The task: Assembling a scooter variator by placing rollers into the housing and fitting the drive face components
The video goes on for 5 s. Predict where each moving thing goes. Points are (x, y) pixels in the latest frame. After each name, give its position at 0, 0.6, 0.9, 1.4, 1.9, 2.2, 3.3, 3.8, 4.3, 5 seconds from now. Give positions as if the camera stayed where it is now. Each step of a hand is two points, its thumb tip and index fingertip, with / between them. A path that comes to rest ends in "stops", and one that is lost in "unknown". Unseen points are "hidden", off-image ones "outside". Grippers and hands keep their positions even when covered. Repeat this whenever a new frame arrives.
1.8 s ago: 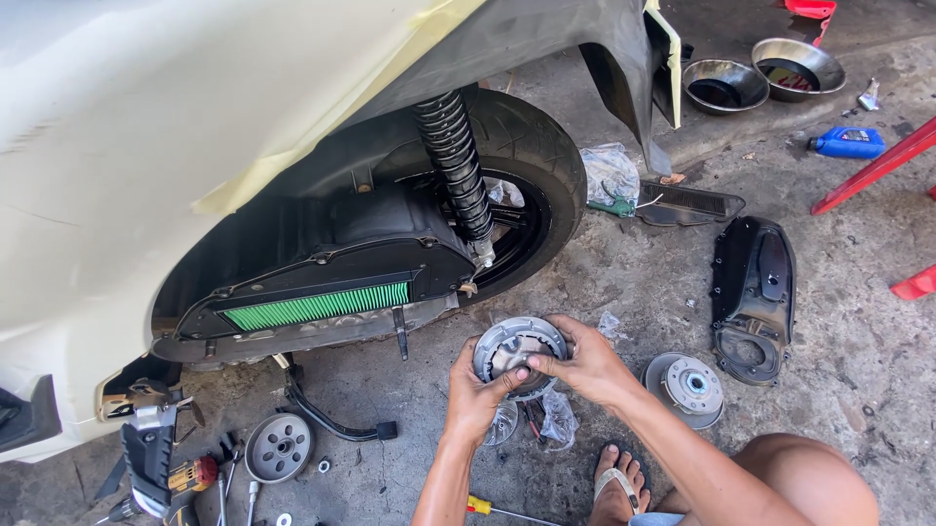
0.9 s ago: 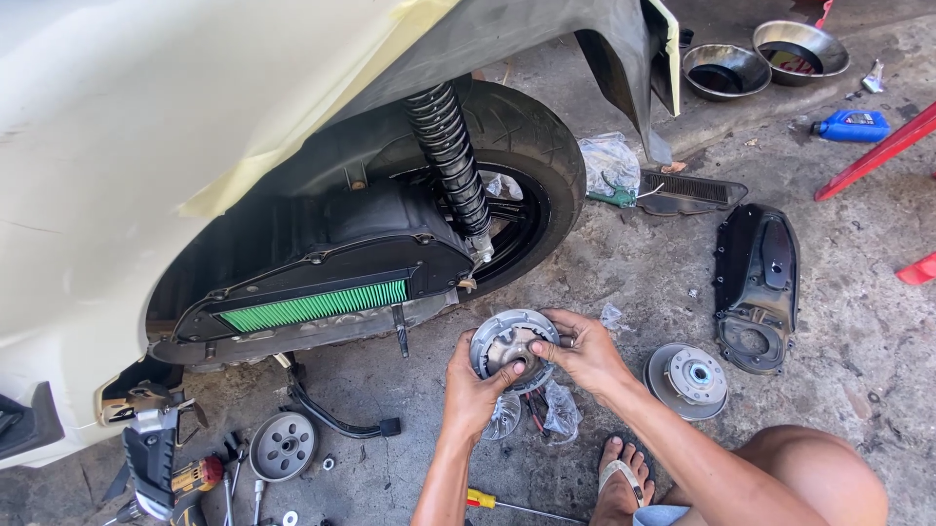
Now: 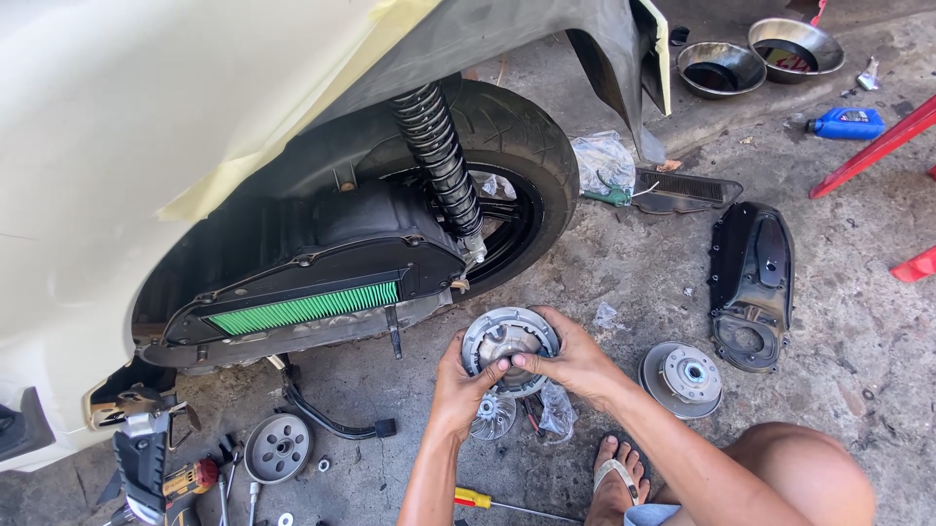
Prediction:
round silver variator housing: (510, 351) (520, 344) (504, 392) (526, 434) (537, 442) (546, 416) (520, 368) (515, 365) (511, 363) (521, 373)
metal ramp plate with blue sliders: (510, 355) (513, 347) hidden hidden hidden (527, 418) (523, 378) (515, 374) (511, 371) (524, 367)
left hand: (511, 360)/(489, 331) (505, 351)/(477, 319) (459, 342)/(515, 337) (521, 367)/(545, 359) (521, 373)/(557, 375) (514, 366)/(550, 372) (514, 377)/(507, 342) (511, 389)/(499, 339) (506, 392)/(490, 333) (474, 344)/(508, 345)
right hand: (515, 357)/(518, 318) (514, 358)/(528, 323) (504, 392)/(491, 359) (535, 405)/(509, 396) (532, 416)/(526, 402) (563, 373)/(521, 375) (530, 386)/(533, 337) (537, 392)/(535, 334) (538, 385)/(534, 327) (547, 412)/(524, 361)

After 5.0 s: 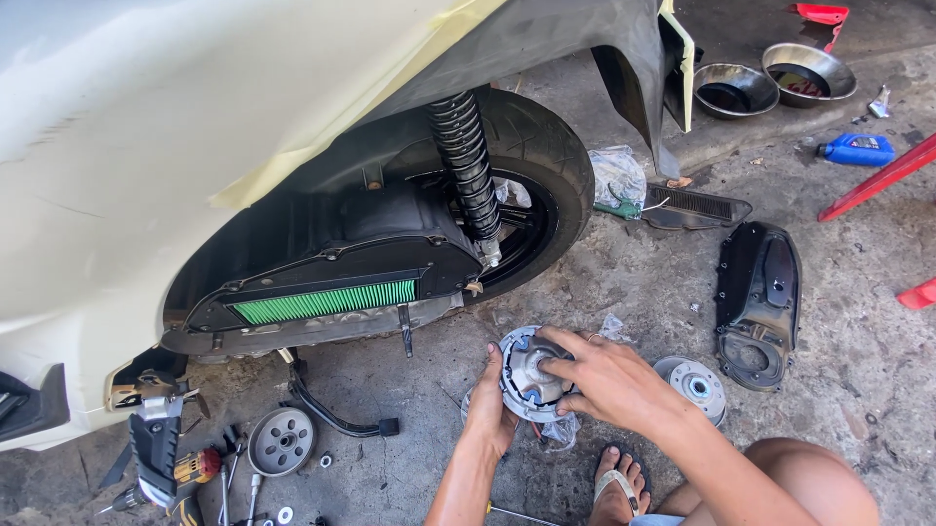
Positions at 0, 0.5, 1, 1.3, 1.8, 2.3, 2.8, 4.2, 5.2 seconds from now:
round silver variator housing: (538, 376) (538, 378) (537, 375) (542, 375) (541, 372) (544, 372) (544, 374) (557, 398) (520, 361)
metal ramp plate with blue sliders: (543, 370) (546, 375) (570, 339) (591, 329) (590, 324) (573, 340) (571, 343) (557, 377) (546, 362)
left hand: (493, 345)/(525, 348) (506, 349)/(528, 358) (502, 351)/(513, 359) (514, 351)/(528, 353) (515, 345)/(528, 347) (510, 341)/(534, 347) (512, 340)/(541, 350) (519, 342)/(542, 355) (494, 342)/(503, 340)
right hand: (565, 415)/(543, 364) (559, 414)/(547, 375) (580, 385)/(570, 343) (590, 375)/(589, 324) (568, 350)/(582, 310) (570, 361)/(572, 335) (564, 371)/(561, 338) (606, 383)/(562, 368) (554, 388)/(559, 353)

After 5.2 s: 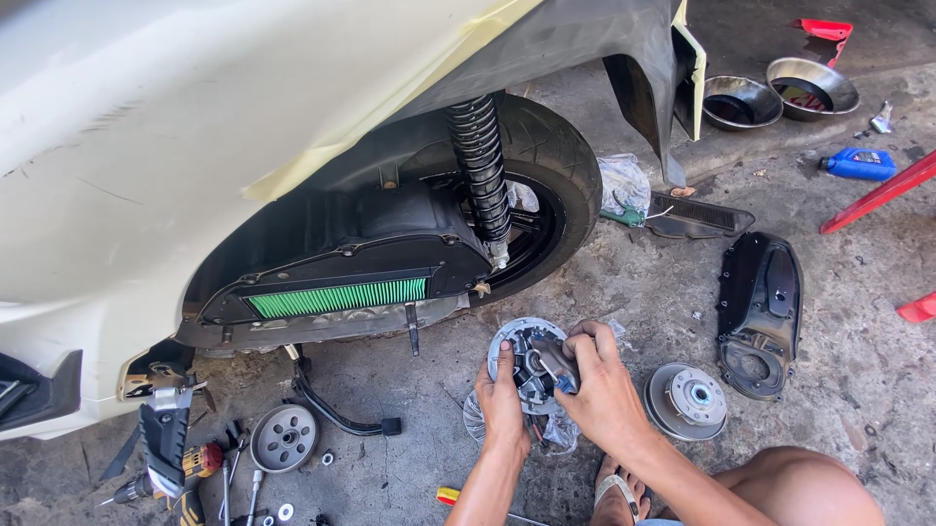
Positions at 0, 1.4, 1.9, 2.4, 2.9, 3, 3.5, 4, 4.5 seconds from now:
metal ramp plate with blue sliders: (556, 365) (581, 351) (563, 366) (557, 370) (551, 372) (549, 373) (546, 379) (548, 368) (540, 368)
left hand: (505, 344)/(512, 342) (544, 359)/(523, 348) (537, 367)/(524, 346) (540, 366)/(516, 352) (515, 353)/(533, 350) (514, 354)/(531, 349) (518, 360)/(527, 352) (545, 371)/(526, 346) (538, 374)/(521, 341)
right hand: (563, 391)/(569, 357) (560, 394)/(587, 353) (551, 416)/(567, 366) (552, 423)/(564, 371) (545, 429)/(559, 371) (540, 429)/(557, 370) (537, 437)/(554, 376) (570, 366)/(575, 326) (548, 374)/(564, 331)

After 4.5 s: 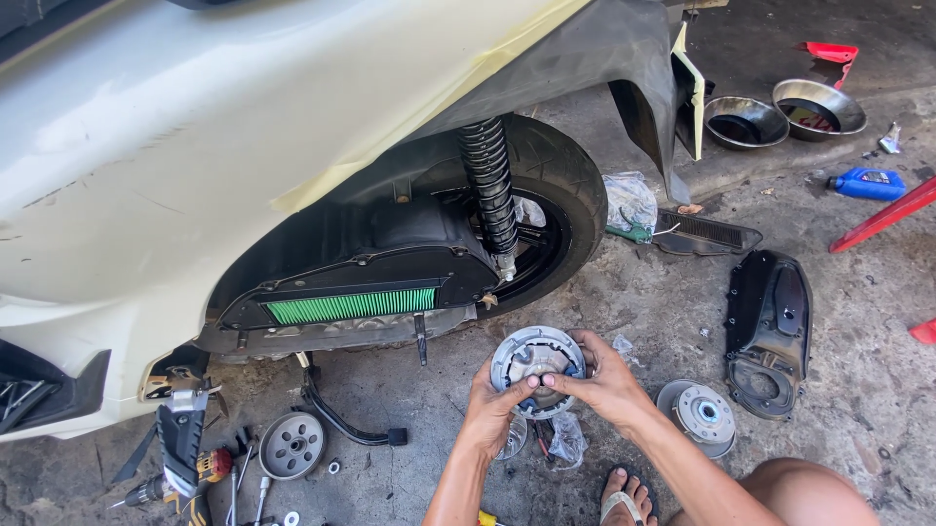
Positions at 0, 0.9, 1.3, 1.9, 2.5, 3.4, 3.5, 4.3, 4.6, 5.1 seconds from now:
round silver variator housing: (538, 371) (540, 376) (540, 374) (526, 370) (532, 363) (522, 388) (523, 388) (509, 410) (542, 421) (556, 433)
metal ramp plate with blue sliders: (538, 376) (542, 385) (540, 382) (526, 373) (533, 370) (525, 391) (526, 391) hidden hidden hidden
left hand: (536, 381)/(520, 350) (543, 394)/(525, 355) (542, 388)/(525, 355) (527, 373)/(509, 351) (536, 375)/(512, 359) (496, 361)/(506, 387) (497, 361)/(507, 388) (493, 356)/(519, 367) (539, 370)/(564, 379) (560, 386)/(567, 394)
right hand: (546, 381)/(562, 339) (546, 395)/(550, 353) (542, 389)/(550, 349) (532, 379)/(546, 336) (538, 372)/(559, 331) (537, 345)/(529, 360) (538, 346)/(528, 361) (542, 370)/(518, 382) (555, 376)/(521, 376) (577, 375)/(555, 392)

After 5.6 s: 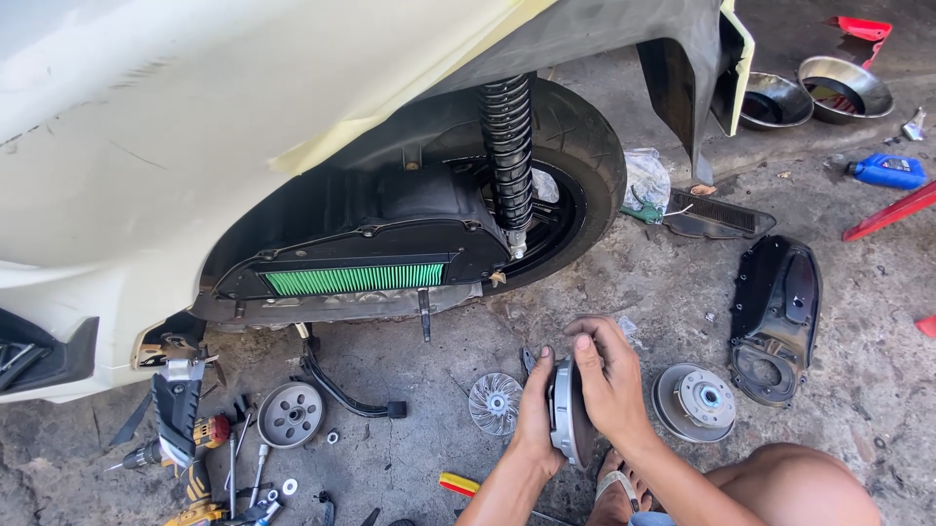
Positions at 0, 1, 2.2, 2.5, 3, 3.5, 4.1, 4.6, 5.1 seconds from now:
round silver variator housing: (572, 415) (562, 366) (557, 361) (553, 373) (541, 375) (549, 365) (549, 368) (553, 361) (547, 366)
metal ramp plate with blue sliders: hidden (561, 373) (560, 366) (556, 376) (544, 381) (550, 371) (549, 370) (555, 366) (547, 367)
left hand: (552, 353)/(588, 354) (556, 376)/(542, 336) (556, 362)/(535, 336) (535, 344)/(533, 348) (525, 342)/(522, 355) (548, 356)/(524, 338) (547, 369)/(527, 345) stops
right hand: (580, 342)/(568, 347) (565, 385)/(573, 334) (566, 366)/(577, 327) (561, 345)/(552, 348) (547, 343)/(545, 350) (558, 360)/(577, 338) (552, 360)/(553, 348) (556, 361)/(570, 341) (553, 371)/(561, 343)

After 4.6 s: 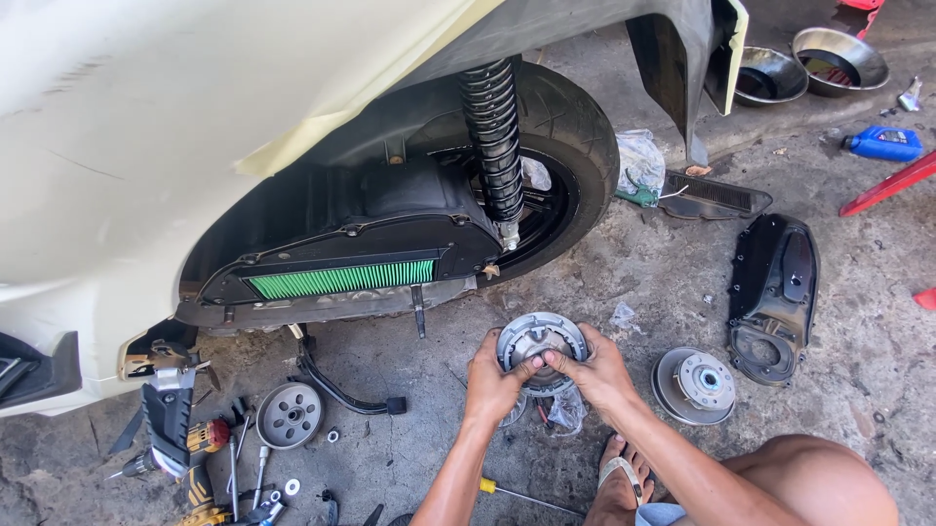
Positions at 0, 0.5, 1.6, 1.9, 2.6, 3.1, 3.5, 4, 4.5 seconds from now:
round silver variator housing: (541, 354) (535, 359) (535, 362) (529, 356) (526, 363) (526, 367) (528, 366) (532, 365) (532, 358)
left hand: (540, 361)/(519, 340) (536, 363)/(518, 335) (559, 375)/(520, 341) (541, 344)/(521, 335) (487, 325)/(509, 357) (504, 326)/(508, 358) (507, 326)/(509, 357) (508, 326)/(511, 357) (499, 315)/(510, 356)
right hand: (544, 353)/(557, 333) (541, 363)/(549, 335) (548, 321)/(543, 338) (558, 309)/(559, 357) (534, 325)/(542, 362) (530, 324)/(543, 366) (531, 324)/(542, 363) (533, 324)/(545, 362) (525, 357)/(534, 357)

